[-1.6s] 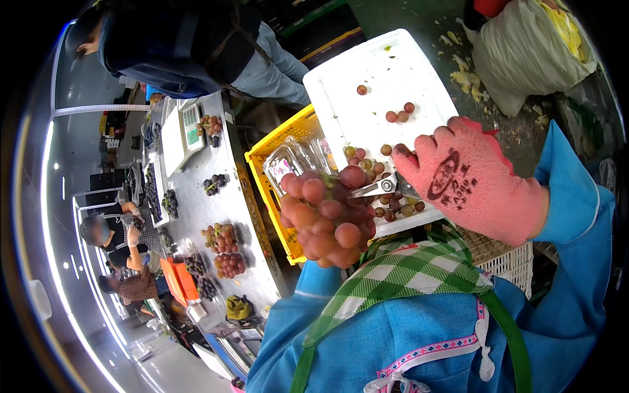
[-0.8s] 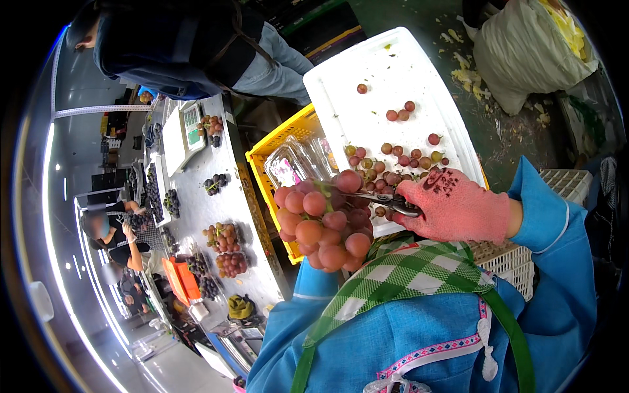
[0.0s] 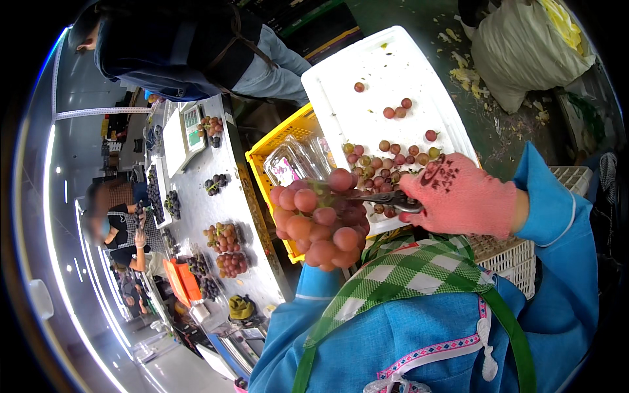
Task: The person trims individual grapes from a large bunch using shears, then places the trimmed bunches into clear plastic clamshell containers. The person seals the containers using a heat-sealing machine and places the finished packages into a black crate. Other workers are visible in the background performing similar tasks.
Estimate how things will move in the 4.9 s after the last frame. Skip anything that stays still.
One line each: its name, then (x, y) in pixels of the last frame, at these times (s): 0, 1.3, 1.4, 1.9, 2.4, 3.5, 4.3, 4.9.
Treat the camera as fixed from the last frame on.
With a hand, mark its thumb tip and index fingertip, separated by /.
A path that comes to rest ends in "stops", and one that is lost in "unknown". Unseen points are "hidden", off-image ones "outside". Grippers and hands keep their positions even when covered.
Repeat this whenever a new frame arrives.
large bunch of red grapes: (320, 218) (309, 225) (312, 222) (325, 221) (325, 219) (315, 220) (332, 221) (324, 222)
metal pruning shears: (395, 199) (413, 186) (405, 197) (379, 203) (371, 198) (388, 185) (391, 192) (397, 183)
left hand: (349, 232)/(317, 212) (294, 225)/(304, 201) (308, 223)/(308, 199) (369, 234)/(347, 219) (356, 236)/(339, 219) (310, 199)/(331, 188) (375, 224)/(356, 216) (351, 224)/(311, 196)
right hand: (406, 216)/(412, 186) (431, 203)/(428, 170) (420, 215)/(421, 189) (384, 225)/(396, 212) (375, 215)/(385, 199) (405, 204)/(403, 179) (420, 213)/(411, 178) (423, 202)/(414, 167)

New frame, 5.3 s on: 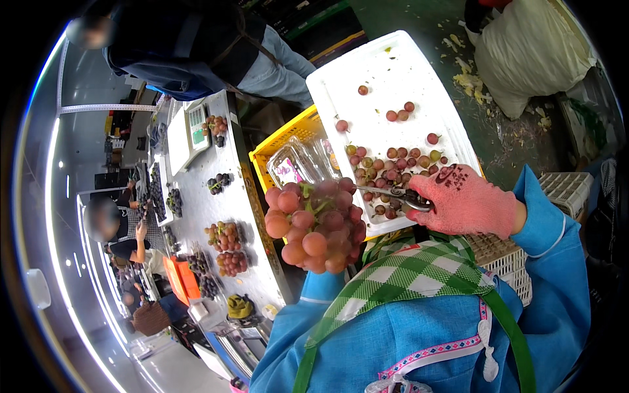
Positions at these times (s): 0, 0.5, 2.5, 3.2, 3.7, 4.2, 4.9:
large bunch of red grapes: (316, 224) (321, 240) (324, 219) (316, 229) (316, 229) (296, 231) (312, 234)
metal pruning shears: (405, 196) (405, 217) (405, 184) (379, 218) (383, 210) (394, 214) (378, 214)
left hand: (307, 205)/(317, 188) (317, 235)/(316, 202) (360, 240)/(350, 213) (305, 236)/(298, 192) (292, 222)/(298, 200) (277, 230)/(281, 200) (322, 242)/(310, 213)
right hand: (413, 217)/(421, 193) (407, 240)/(416, 223) (430, 203)/(424, 169) (383, 237)/(391, 226) (387, 233)/(395, 217) (399, 235)/(401, 211) (396, 227)/(398, 202)

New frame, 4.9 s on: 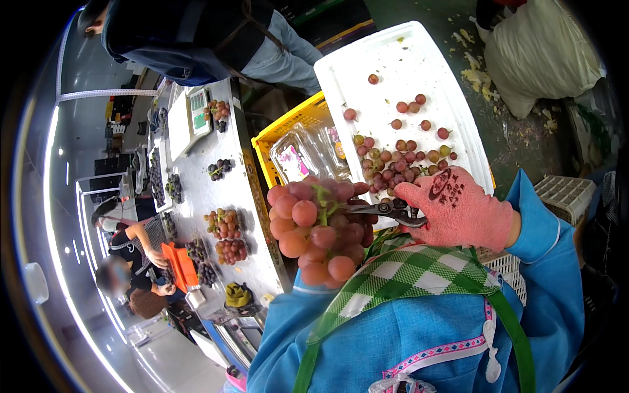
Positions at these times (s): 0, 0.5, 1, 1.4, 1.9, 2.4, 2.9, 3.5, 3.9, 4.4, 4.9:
large bunch of red grapes: (319, 229) (327, 224) (338, 222) (318, 214) (323, 216) (333, 220) (335, 214) (325, 211) (336, 213) (353, 222) (355, 212)
metal pruning shears: (387, 209) (395, 219) (392, 217) (405, 195) (390, 212) (389, 212) (391, 205) (381, 201) (380, 201) (409, 202) (404, 185)
left hand: (330, 237)/(318, 207) (345, 234)/(330, 210) (355, 228)/(334, 200) (309, 204)/(311, 181) (299, 207)/(297, 187) (343, 227)/(312, 201) (328, 236)/(324, 199) (312, 218)/(315, 194) (360, 226)/(337, 208) (336, 190)/(354, 185) (337, 183)/(367, 174)
right hand: (406, 224)/(409, 198) (398, 240)/(408, 225) (393, 232)/(401, 219) (408, 216)/(414, 202) (394, 232)/(403, 217) (391, 233)/(398, 219) (390, 223)/(395, 209) (387, 237)/(387, 231) (389, 234)/(382, 231) (418, 218)/(415, 226) (412, 210)/(414, 216)

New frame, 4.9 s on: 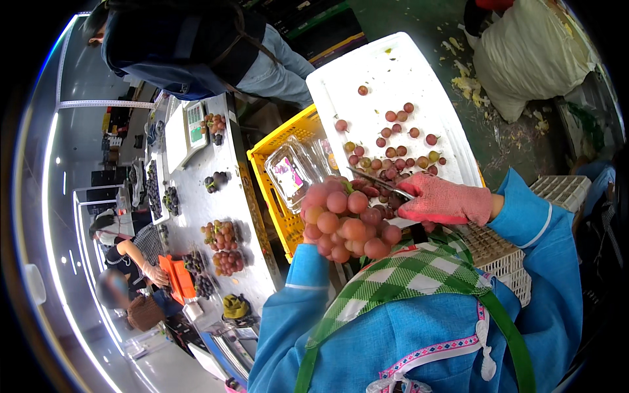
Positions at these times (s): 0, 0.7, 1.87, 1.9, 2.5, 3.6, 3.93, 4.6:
large bunch of red grapes: (347, 218) (363, 167) (358, 158) (353, 159) (321, 181) (293, 195) (278, 199) (196, 199)
metal pruning shears: (393, 190) (411, 179) (402, 160) (394, 160) (349, 199) (299, 204) (314, 201) (299, 215)
left hand: (329, 190)/(358, 181) (324, 179)/(356, 161) (313, 171)/(366, 143) (312, 173)/(364, 144) (275, 204)/(287, 157) (258, 196)/(296, 170) (248, 215)/(277, 182) (185, 215)/(184, 191)
right hand: (401, 213)/(404, 219) (390, 187)/(396, 152) (395, 145)/(378, 144) (391, 148)/(375, 145) (350, 207)/(359, 165) (322, 206)/(325, 173) (336, 210)/(336, 176) (318, 216)/(318, 194)

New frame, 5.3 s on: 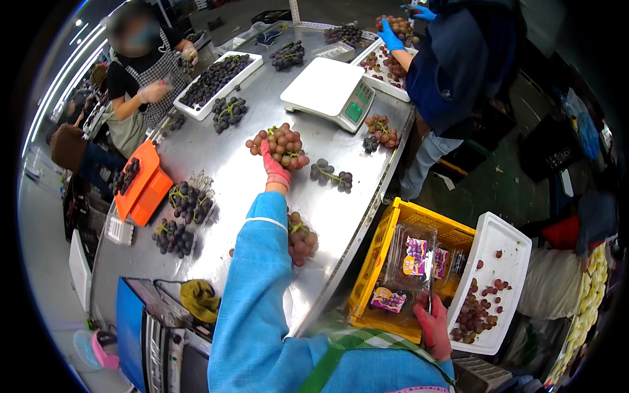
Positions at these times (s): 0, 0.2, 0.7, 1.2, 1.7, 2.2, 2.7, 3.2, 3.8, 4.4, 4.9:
metal pruning shears: (429, 293) (420, 301) (427, 300) (444, 344) (480, 329) (486, 295) (484, 312) (484, 312) (484, 312) (484, 312) hidden
clear plastic tray of red grapes: (233, 253) (233, 253) (233, 253) (233, 253) (233, 253) (233, 253) (233, 253) (270, 257) (270, 264) (238, 269) (125, 319)
left hand: (262, 142)/(281, 132) (267, 143)/(282, 137) (273, 147)/(281, 145) (395, 291)/(396, 282) (421, 322)/(422, 312) (384, 332)/(383, 322) (280, 336)/(280, 321) (242, 268)/(238, 254) (245, 224)/(249, 227) (210, 267)/(211, 261) (111, 338)/(121, 340)
right hand: (415, 310)/(421, 295) (407, 315)/(412, 302) (411, 312)/(419, 292) (431, 331)/(423, 327) (466, 330)/(469, 322) (473, 292)/(489, 281) (306, 327)/(315, 302) (295, 283)/(300, 278) (282, 273)/(295, 272) (244, 276)/(264, 266) (113, 323)/(125, 310)

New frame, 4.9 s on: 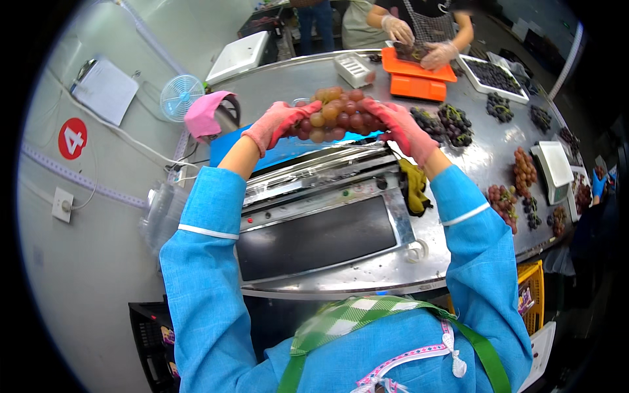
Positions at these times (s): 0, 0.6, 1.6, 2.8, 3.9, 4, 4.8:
clear plastic tray of red grapes: (336, 116) (282, 140) (283, 139) (281, 145) (293, 219) (298, 225) (329, 265)
clear plastic wrap film: (319, 180) (319, 180) (308, 177) (298, 163) (303, 216) (306, 220) (344, 258)
left hand: (319, 104)/(310, 120) (264, 130)/(264, 148) (237, 190)/(238, 198) (248, 157)/(249, 149) (248, 216)/(259, 227) (252, 223)/(262, 233) (315, 266)/(301, 246)
right hand: (368, 103)/(369, 112) (296, 118)/(303, 127) (356, 160)/(361, 165) (322, 131)/(322, 129) (325, 184)/(332, 204) (328, 193)/(332, 209) (376, 208)/(326, 231)

